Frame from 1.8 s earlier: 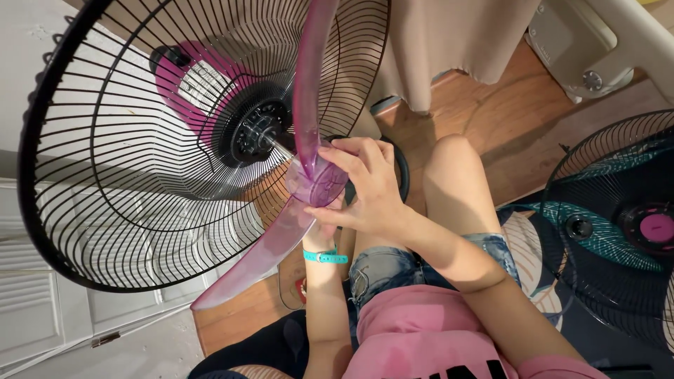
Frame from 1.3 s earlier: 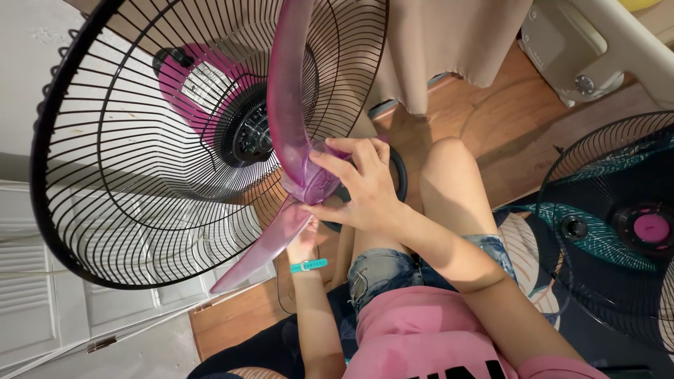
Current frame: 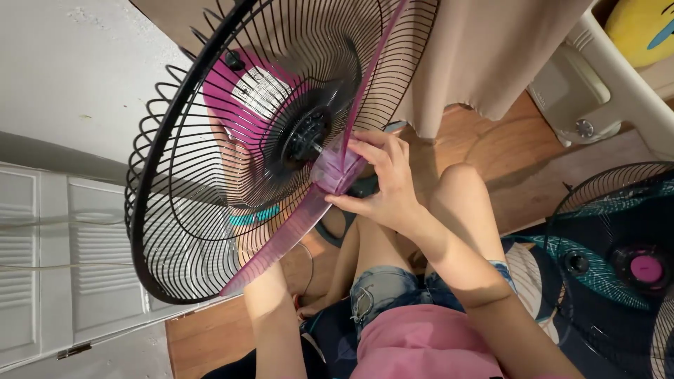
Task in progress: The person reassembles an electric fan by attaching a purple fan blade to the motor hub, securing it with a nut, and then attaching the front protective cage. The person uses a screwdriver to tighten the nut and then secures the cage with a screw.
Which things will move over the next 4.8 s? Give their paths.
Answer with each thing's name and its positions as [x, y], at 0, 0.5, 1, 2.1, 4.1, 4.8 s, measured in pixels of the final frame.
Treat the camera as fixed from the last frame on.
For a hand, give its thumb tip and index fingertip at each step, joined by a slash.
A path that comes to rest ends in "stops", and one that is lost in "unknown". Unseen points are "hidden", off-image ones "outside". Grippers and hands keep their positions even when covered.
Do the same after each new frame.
purple translucent fan blade: [336, 171] [333, 168] [335, 165] [326, 161] [332, 168] [334, 155]
black plastic blade nut: [576, 262] [576, 262] [576, 262] [576, 262] [587, 268] [432, 179]
left hand: [262, 206]/[262, 204] [266, 219]/[266, 216] [263, 218]/[263, 214] [376, 217]/[372, 210] [327, 212]/[316, 201] [317, 208]/[301, 203]
right hand: [330, 195]/[354, 141] [328, 195]/[352, 140] [329, 193]/[355, 139] [320, 190]/[343, 134] [573, 268]/[592, 266] [439, 189]/[441, 166]

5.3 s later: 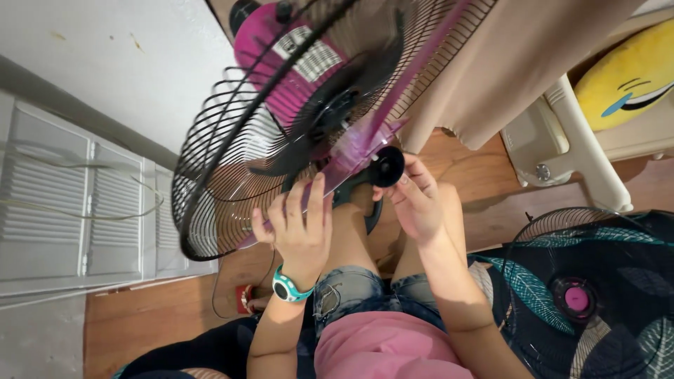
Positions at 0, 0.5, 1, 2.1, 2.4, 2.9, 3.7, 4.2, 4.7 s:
black plastic blade nut: [386, 166] [378, 165] [376, 162] [368, 168] [364, 171] [363, 174] [380, 173] stops
left hand: [324, 192]/[317, 176] [323, 192]/[318, 173] [328, 195]/[320, 174] [323, 197]/[316, 175] [331, 195]/[337, 173] [347, 195]/[352, 176] [345, 200]/[352, 183] stops
right hand: [403, 178]/[392, 161] [375, 179]/[394, 157] [370, 172]/[379, 166] [370, 173]/[376, 170] [361, 173]/[387, 149] [366, 172]/[371, 172] [363, 175]/[378, 165] [361, 176]/[384, 161] [364, 169]/[384, 158]

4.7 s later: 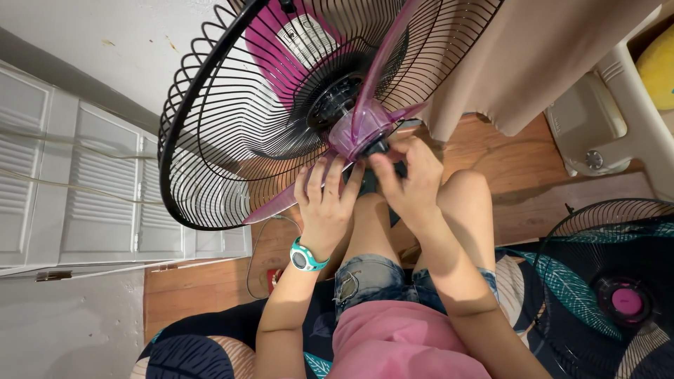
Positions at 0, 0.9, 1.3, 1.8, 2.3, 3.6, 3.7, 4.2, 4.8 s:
right hand: [370, 152]/[389, 140] [375, 162]/[382, 148] [369, 160]/[375, 152] [369, 160]/[379, 162] [363, 159]/[381, 139] [361, 165]/[381, 149] [364, 161]/[378, 150] [361, 166]/[375, 152] [366, 159]/[381, 146]

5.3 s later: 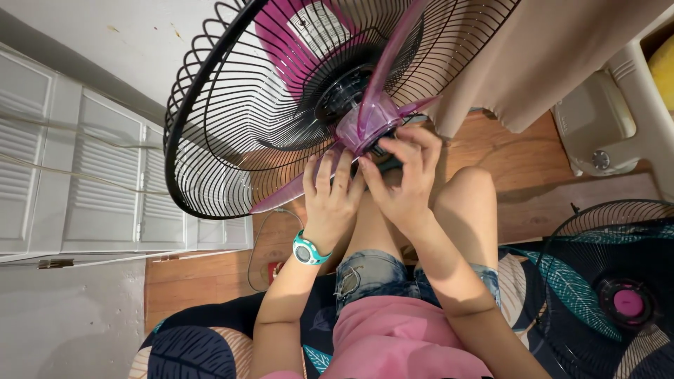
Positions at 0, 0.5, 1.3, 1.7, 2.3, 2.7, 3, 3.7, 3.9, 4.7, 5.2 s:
purple translucent fan blade: [368, 123] [369, 123] [370, 125] [389, 123] [387, 132] [385, 136] [371, 140] [376, 135] [372, 130] [362, 136] [361, 136]
black plastic blade nut: [382, 143] [384, 142] [374, 147] [380, 147] [388, 158] [392, 157] [397, 154] [390, 154] [396, 142] [383, 153] [389, 156]
left hand: [356, 179]/[361, 159] [356, 178]/[364, 158] [364, 177]/[356, 170] [353, 187]/[345, 166] [371, 183]/[339, 167] [366, 169]/[339, 164] [375, 182]/[344, 184] [419, 208]/[424, 200] [377, 160]/[356, 147] [346, 146]/[326, 121] [353, 148]/[332, 119]
right hand: [368, 156]/[387, 142] [376, 150]/[396, 135] [365, 153]/[384, 134] [373, 158]/[389, 137] [380, 167]/[395, 151] [386, 166]/[399, 151] [399, 155]/[412, 145] [381, 164]/[398, 145] [379, 172]/[394, 154] [375, 166]/[388, 152] [376, 172]/[395, 153]

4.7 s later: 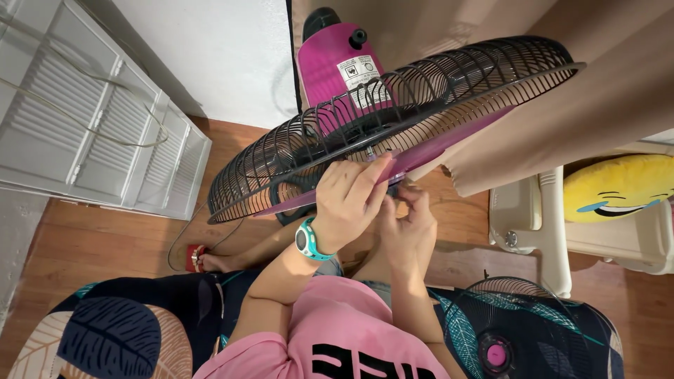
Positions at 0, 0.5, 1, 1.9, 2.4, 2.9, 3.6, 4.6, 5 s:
left hand: [383, 176]/[385, 152] [387, 180]/[391, 153] [387, 181]/[392, 152] [385, 180]/[391, 153] [384, 180]/[390, 152] [384, 185]/[390, 153] [385, 182]/[392, 151] [395, 182]/[403, 145] [416, 183]/[425, 140]
right hand: [383, 197]/[400, 190] [379, 201]/[403, 192] [376, 204]/[398, 192] [381, 201]/[391, 197] [385, 202]/[401, 197] [377, 202]/[396, 193] [372, 203]/[396, 196] [368, 205]/[396, 193] [373, 198]/[429, 185]

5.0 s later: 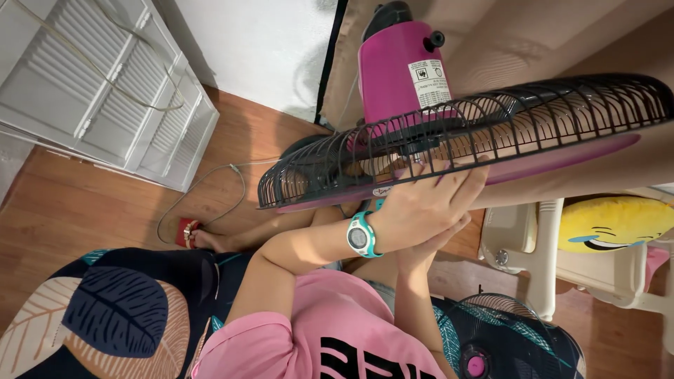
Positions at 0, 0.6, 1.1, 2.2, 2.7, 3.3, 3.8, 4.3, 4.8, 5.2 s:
black plastic blade nut: hidden hidden hidden [420, 196] [419, 198] hidden hidden hidden hidden [403, 200]
left hand: [461, 200]/[485, 159] [461, 193]/[482, 156] [454, 194]/[480, 154] [421, 181]/[431, 162] [418, 183]/[426, 163] [463, 195]/[498, 153] [463, 197]/[498, 157] [464, 197]/[497, 159] [433, 190]/[464, 162] [417, 179]/[413, 165]
right hand: [403, 207]/[463, 202] [411, 204]/[461, 194] [398, 212]/[438, 200] [401, 210]/[423, 206] [401, 208]/[429, 203] [417, 210]/[439, 194] [408, 204]/[423, 187] [419, 204]/[424, 185] [387, 210]/[420, 204] [387, 209]/[419, 206]

